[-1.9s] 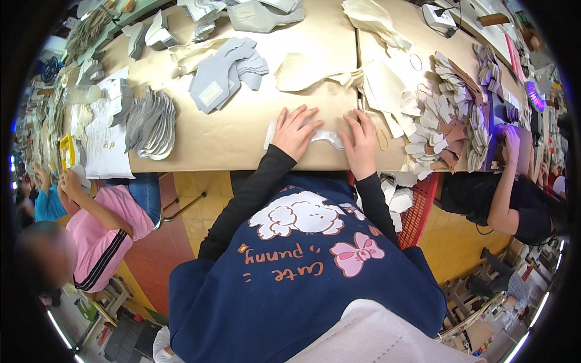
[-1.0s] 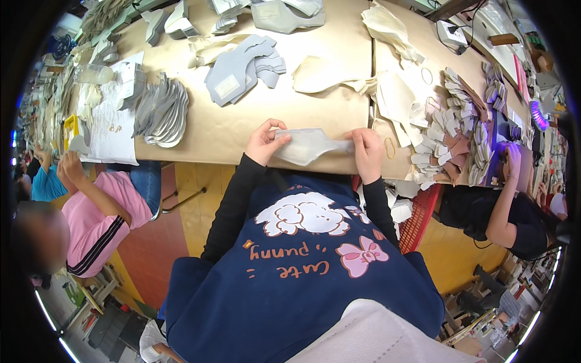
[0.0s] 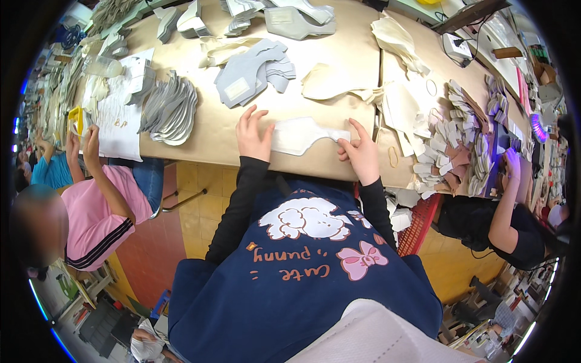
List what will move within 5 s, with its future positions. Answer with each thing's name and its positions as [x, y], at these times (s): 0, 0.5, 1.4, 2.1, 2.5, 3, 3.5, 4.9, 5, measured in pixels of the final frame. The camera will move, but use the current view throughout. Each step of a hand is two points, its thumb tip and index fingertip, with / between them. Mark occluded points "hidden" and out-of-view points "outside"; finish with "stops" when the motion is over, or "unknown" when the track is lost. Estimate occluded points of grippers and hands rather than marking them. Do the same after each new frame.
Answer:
grey fabric shoe piece with white lining: [304, 135] [310, 130] [318, 138] [314, 138] [317, 138] [313, 136] [314, 137] [286, 137] [286, 137]
left hand: [272, 125]/[267, 113] [314, 164]/[317, 135] [323, 144]/[322, 132] [322, 145]/[325, 132] [321, 145]/[326, 132] [304, 147]/[312, 135] [304, 150]/[314, 135] [293, 145]/[277, 118] [298, 147]/[282, 119]
right hand: [340, 140]/[346, 123] [327, 152]/[324, 129] [332, 146]/[335, 135] [330, 146]/[330, 141] [337, 143]/[333, 144] [342, 139]/[344, 136] [330, 135]/[335, 133] [296, 136]/[290, 115] [297, 134]/[291, 114]

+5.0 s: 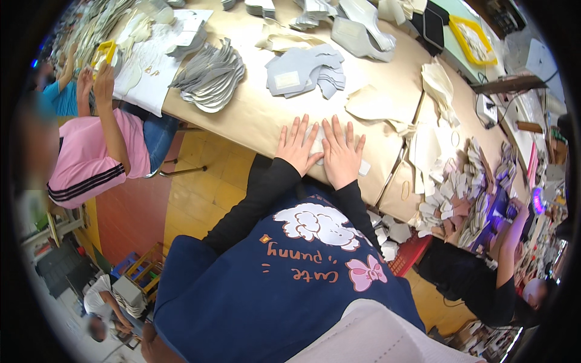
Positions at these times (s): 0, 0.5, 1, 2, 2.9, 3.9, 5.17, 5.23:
grey fabric shoe piece with white lining: [319, 142] [325, 143] [248, 114] [237, 124] stops
grey fabric shoe piece: hidden hidden hidden [314, 93] [332, 137] stops
translucent white adhesive lining piece: hidden hidden hidden hidden [366, 101] [461, 167] [321, 146] [320, 144]
left hand: [321, 154]/[315, 123] [319, 148]/[315, 121] [244, 111]/[239, 100] [296, 107]/[304, 93] [340, 110]/[342, 106] [353, 116]/[365, 107] [291, 148]/[290, 143] [290, 147]/[288, 144]
right hand: [324, 141]/[325, 121] [336, 147]/[338, 125] [349, 149]/[349, 134] [367, 141]/[369, 134] [355, 111]/[358, 108] [464, 185]/[468, 174] [334, 146]/[330, 138] [333, 144]/[330, 137]

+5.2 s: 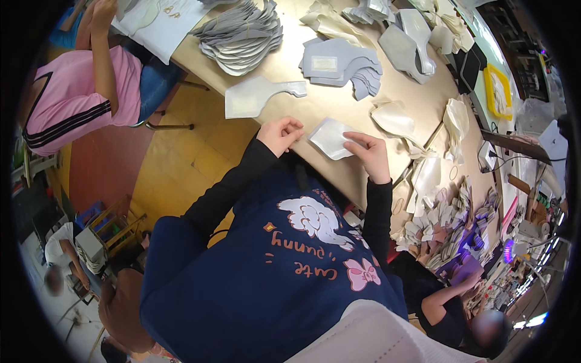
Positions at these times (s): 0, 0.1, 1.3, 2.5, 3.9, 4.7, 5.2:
translucent white adhesive lining piece: [334, 139] [333, 136] [333, 134] [334, 134] [338, 131] [343, 138] [347, 140]
left hand: [303, 133]/[302, 127] [302, 130]/[300, 126] [308, 134]/[303, 125] [309, 135]/[324, 122] [345, 151]/[357, 143] [357, 162]/[369, 154] [358, 163]/[371, 153]

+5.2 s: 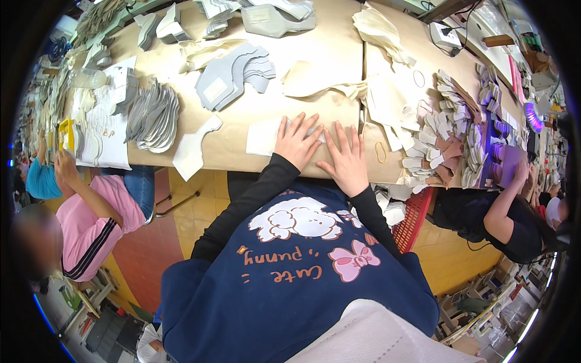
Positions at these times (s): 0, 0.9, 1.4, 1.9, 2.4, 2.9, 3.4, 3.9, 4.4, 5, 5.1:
grey fabric shoe piece: [271, 138] [271, 138] [271, 138] [278, 138] [193, 146] [189, 151] stops
translucent white adhesive lining piece: [271, 138] [271, 138] [271, 138] [274, 141] [191, 147] stops
grey fabric shoe piece: [221, 82] [221, 82] [221, 82] [221, 82] [221, 82] [232, 72] [286, 123] [281, 117] stops
translucent white adhesive lining piece: hidden hidden hidden hidden hidden hidden hidden hidden [303, 75] [315, 78] [338, 74]
left hand: [317, 142]/[321, 126] [270, 140]/[259, 113] [255, 138]/[254, 117] [267, 135]/[264, 124] [178, 151]/[172, 145] [233, 91]/[226, 71] [274, 153]/[279, 134] [277, 149]/[276, 130] [284, 89]/[284, 82] [303, 97]/[305, 86] [303, 98]/[305, 84]
right hand: [322, 158]/[329, 131] [281, 164]/[282, 129] [267, 178]/[258, 148] [301, 137]/[299, 112] [304, 132]/[305, 111] [301, 133]/[301, 115] [301, 91]/[304, 83] [298, 96]/[302, 88] [301, 91]/[303, 88] [328, 79]/[328, 80] [348, 80]/[346, 79]

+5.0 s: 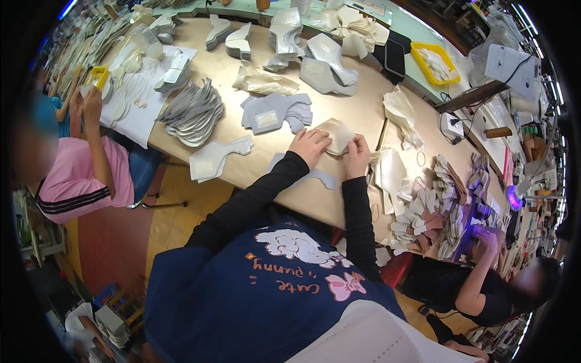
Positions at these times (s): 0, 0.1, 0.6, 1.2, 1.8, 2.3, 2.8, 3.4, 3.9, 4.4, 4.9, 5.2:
translucent white adhesive lining piece: [340, 137] [359, 139] [445, 194] [292, 189] [278, 168] [276, 167] [277, 166] [278, 166] [278, 166] [281, 167] [284, 167] [294, 167]
left hand: [323, 150]/[329, 141] [324, 150]/[330, 139] [332, 153]/[336, 138] [289, 188]/[299, 181] [260, 171]/[260, 164] [267, 174]/[263, 168] [269, 174]/[264, 167] [270, 176]/[264, 168] [268, 175]/[273, 164] [268, 176]/[279, 160] [276, 176]/[280, 157] [274, 176]/[279, 157]
right hand: [349, 141]/[349, 142] [365, 147]/[364, 145] [446, 214]/[447, 202] [309, 193]/[303, 182] [300, 173]/[298, 163] stops

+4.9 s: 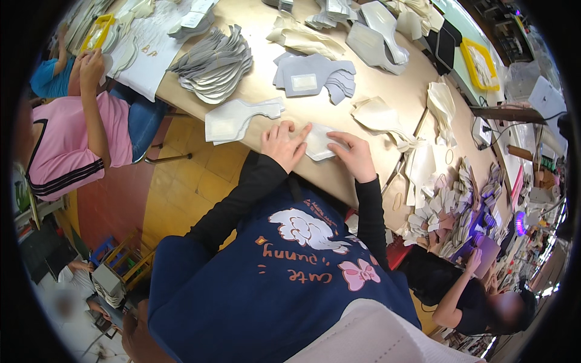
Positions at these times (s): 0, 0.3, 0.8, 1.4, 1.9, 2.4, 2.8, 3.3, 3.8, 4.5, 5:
grey fabric shoe piece: [320, 134] [320, 134] [320, 134] [320, 134] [320, 134] [320, 134] [320, 134] [320, 134] [320, 134] [320, 134] [269, 118]
translucent white adhesive lining piece: [320, 142] [329, 143] [325, 136] [328, 140] [329, 143] [322, 142] [325, 142] [325, 142] [325, 142] [325, 142] [272, 121]
left hand: [303, 145]/[310, 125] [300, 144]/[308, 125] [325, 153]/[339, 145] [326, 155]/[346, 148] [326, 157]/[345, 148] [341, 165]/[356, 158] [345, 163]/[359, 151] [324, 150]/[332, 125] [288, 132]/[302, 110] [311, 144]/[306, 115] [249, 114]/[245, 99]
right hand: [332, 145]/[330, 136] [356, 153]/[356, 140] [354, 153]/[355, 140] [354, 151]/[355, 141] [363, 163]/[367, 150] [361, 172]/[368, 159] [348, 182]/[364, 163] [330, 162]/[344, 135] [307, 162]/[318, 133] [334, 142]/[339, 121] [366, 152]/[367, 141]

